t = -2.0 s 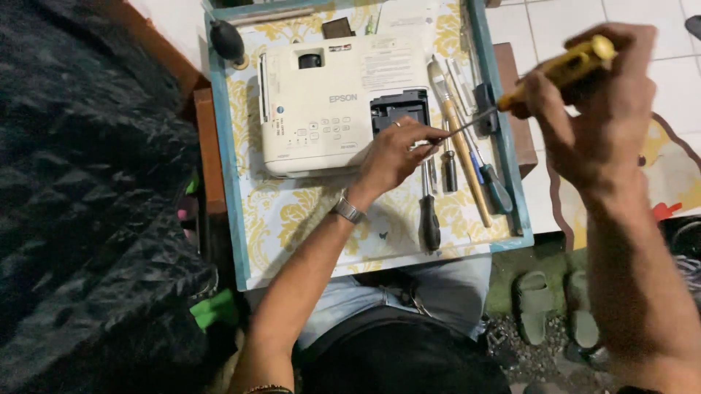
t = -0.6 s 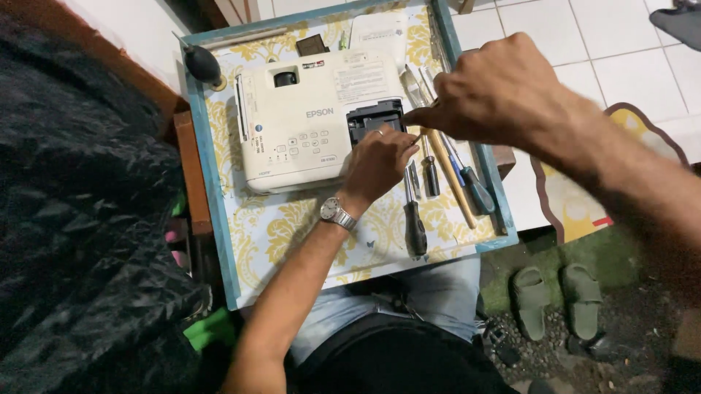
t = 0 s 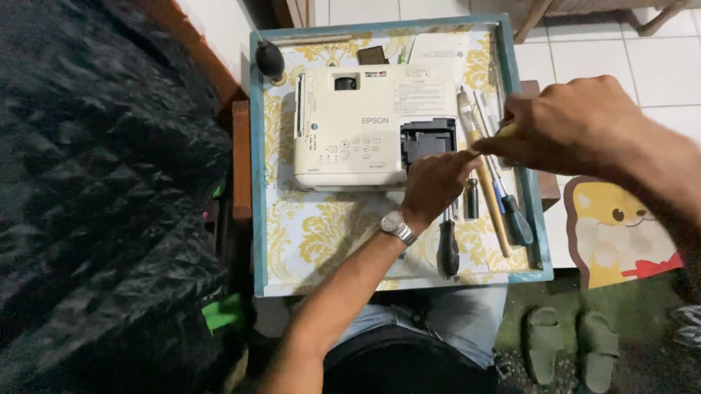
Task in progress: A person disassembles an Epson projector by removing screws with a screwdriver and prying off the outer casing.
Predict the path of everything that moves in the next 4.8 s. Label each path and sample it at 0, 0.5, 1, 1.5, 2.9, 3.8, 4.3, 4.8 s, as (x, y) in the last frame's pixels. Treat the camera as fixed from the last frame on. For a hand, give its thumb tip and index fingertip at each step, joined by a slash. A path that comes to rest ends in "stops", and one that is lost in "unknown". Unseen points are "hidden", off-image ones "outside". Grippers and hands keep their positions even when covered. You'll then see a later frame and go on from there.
yellow-handled screwdriver: (504, 134) (485, 142) (484, 146) (563, 94) hidden hidden hidden (500, 156)
dark rectangular air filter: (371, 56) (371, 56) (371, 56) (371, 56) (371, 56) (372, 44) (365, 68) (354, 115)
left hand: (477, 161)/(474, 153) (450, 168)/(476, 151) (462, 169)/(475, 156) (447, 183)/(445, 153) (303, 223)/(305, 210) (296, 208)/(299, 197) (355, 122)/(333, 83) (364, 141)/(347, 112)
right hand: (481, 148)/(513, 123) (486, 147)/(513, 126) (487, 145)/(512, 133) (580, 108)/(592, 84) (381, 68)/(352, 35) (376, 20)/(374, 22) (376, 36)/(375, 35) (361, 78)/(365, 82)

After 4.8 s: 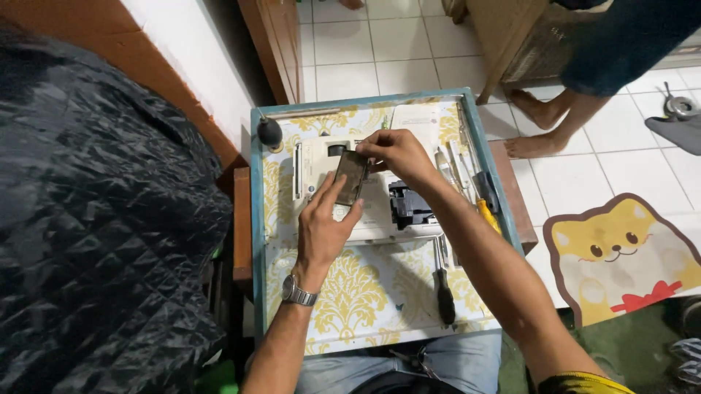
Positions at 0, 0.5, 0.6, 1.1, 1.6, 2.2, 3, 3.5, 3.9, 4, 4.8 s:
dark rectangular air filter: (350, 177) (343, 191) (343, 188) (314, 187) (282, 167) (289, 162) (298, 160) (298, 158) (298, 156) (299, 158) (299, 163)
left hand: (361, 200)/(345, 175) (321, 197)/(333, 184) (318, 195)/(329, 186) (289, 199)/(292, 192) (271, 182)/(269, 180) (282, 176)/(282, 176) (298, 181)/(296, 174) (295, 177)/(300, 171) (294, 174)/(300, 170) (296, 177)/(302, 173) (299, 173)/(295, 171)
right hand: (355, 146)/(359, 149) (355, 170)/(356, 164) (356, 168)/(357, 162) (378, 176)/(380, 174) (386, 189)/(385, 184) stops

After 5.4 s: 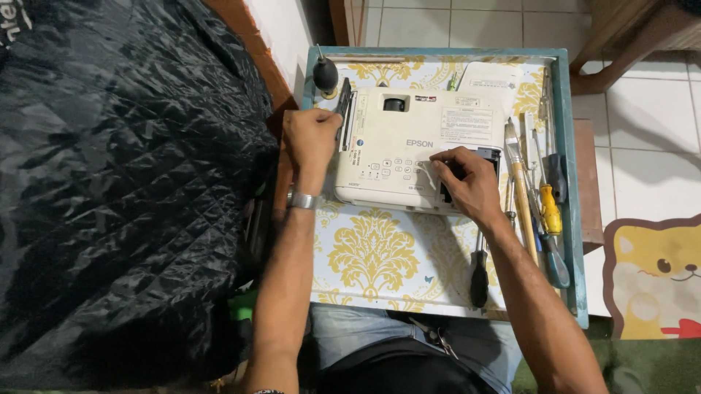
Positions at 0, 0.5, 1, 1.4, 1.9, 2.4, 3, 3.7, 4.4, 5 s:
dark rectangular air filter: (343, 106) (338, 106) (334, 107) (340, 113) (344, 115) (347, 117) stops
left hand: (337, 117)/(336, 113) (322, 114)/(319, 109) (324, 115)/(320, 112) (338, 120)/(334, 117) (341, 124)/(340, 119) (344, 125)/(342, 122) (347, 103)/(341, 99) (350, 110)/(347, 103) (345, 125)/(341, 117) (344, 129)/(341, 119)
right hand: (436, 161)/(434, 157) (435, 159)/(433, 156) (435, 160)/(433, 156) (436, 160)/(432, 156) (435, 160)/(432, 157) (436, 160)/(433, 157) (435, 160)/(433, 157) (436, 159)/(433, 157) (436, 162)/(433, 159) (520, 102)/(525, 97)

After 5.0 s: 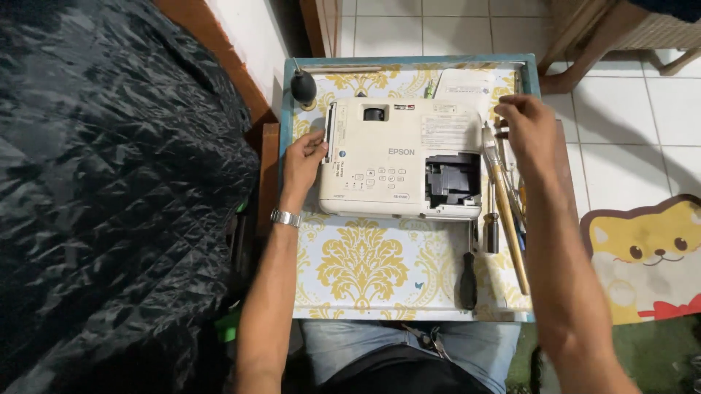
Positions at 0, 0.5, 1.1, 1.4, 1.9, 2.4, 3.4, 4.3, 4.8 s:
white square lamp cover: (463, 86) (463, 86) (502, 84) (524, 88) (476, 172) (464, 185) (453, 187) stops
narrow white filter cover: (509, 144) (509, 144) (509, 144) (509, 144) (509, 144) (509, 144) (509, 144) (502, 139) (479, 117)
left hand: (326, 142)/(323, 131) (320, 144)/(321, 141) (299, 173)/(307, 167) (300, 185)/(306, 174) (371, 204)/(361, 191) (446, 219)/(442, 191) (403, 181)/(362, 149) (347, 225)/(334, 207) (358, 205)/(354, 191)
right hand: (496, 108)/(500, 103) (467, 103)/(487, 109) (526, 87)/(525, 88) (549, 97)/(546, 96) (509, 178)/(503, 174) (490, 187)/(487, 182) (466, 193)/(483, 185) (499, 149)/(509, 146) (483, 130)/(485, 129)

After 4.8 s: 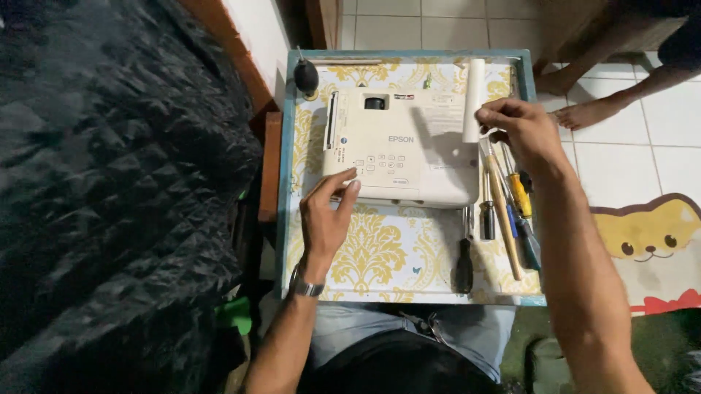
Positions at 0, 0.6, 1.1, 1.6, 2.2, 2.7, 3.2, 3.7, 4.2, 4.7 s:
narrow white filter cover: (474, 101) (318, 115) (318, 118) (321, 121) (315, 117) (320, 110) (370, 111) stops
left hand: (358, 182)/(354, 169) (331, 122)/(326, 109) (332, 128)/(326, 116) (333, 129)/(326, 121) (327, 130)/(324, 120) (328, 121)/(325, 114) (345, 127)/(323, 109) (450, 215)/(441, 172) (362, 180)/(319, 176) (343, 148)/(311, 141)
right hand: (478, 114)/(479, 113) (329, 126)/(334, 124) (332, 129)/(334, 121) (349, 102)/(352, 94) (331, 93)/(331, 92) (333, 86)/(334, 90) (509, 125)/(506, 126) (507, 214)/(508, 205) (462, 166)/(464, 172) (454, 157)/(450, 164)

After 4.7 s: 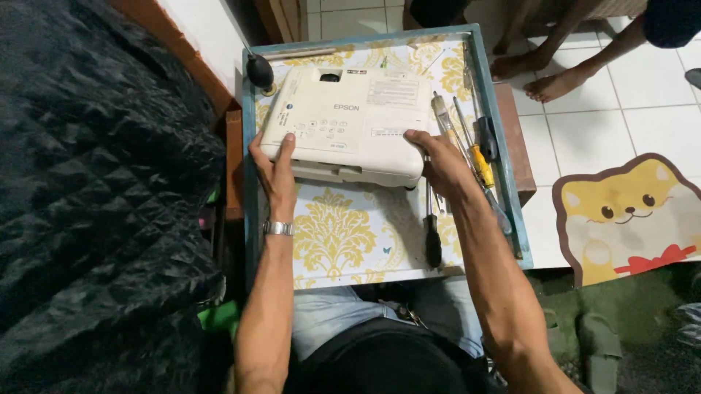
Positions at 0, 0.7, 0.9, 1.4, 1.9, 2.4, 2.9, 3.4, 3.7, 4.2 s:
white Epson projector: (345, 124) (354, 113) (351, 112) (347, 107) (344, 109) (345, 111) (343, 112) (345, 114) stops
long black-handled screwdriver: (430, 219) (430, 219) (430, 219) (431, 218) (546, 204) (512, 209) (507, 208) (510, 206) (509, 208) (507, 219)
left hand: (295, 133)/(265, 131) (342, 135)/(291, 153) (363, 129)/(317, 154) (353, 131)/(306, 159) (344, 139)/(307, 158) (344, 140)/(310, 154) (343, 143)/(307, 157) (345, 147)/(305, 167) (346, 147)/(307, 170) (347, 149)/(310, 172)
right hand: (399, 128)/(404, 138) (396, 125)/(403, 131) (417, 119)/(404, 135) (421, 249)/(443, 232) (592, 237)/(612, 230) (568, 228)/(583, 222) (557, 237)/(576, 221) (571, 226)/(576, 217) (566, 225)/(565, 222) (566, 239)/(557, 221)

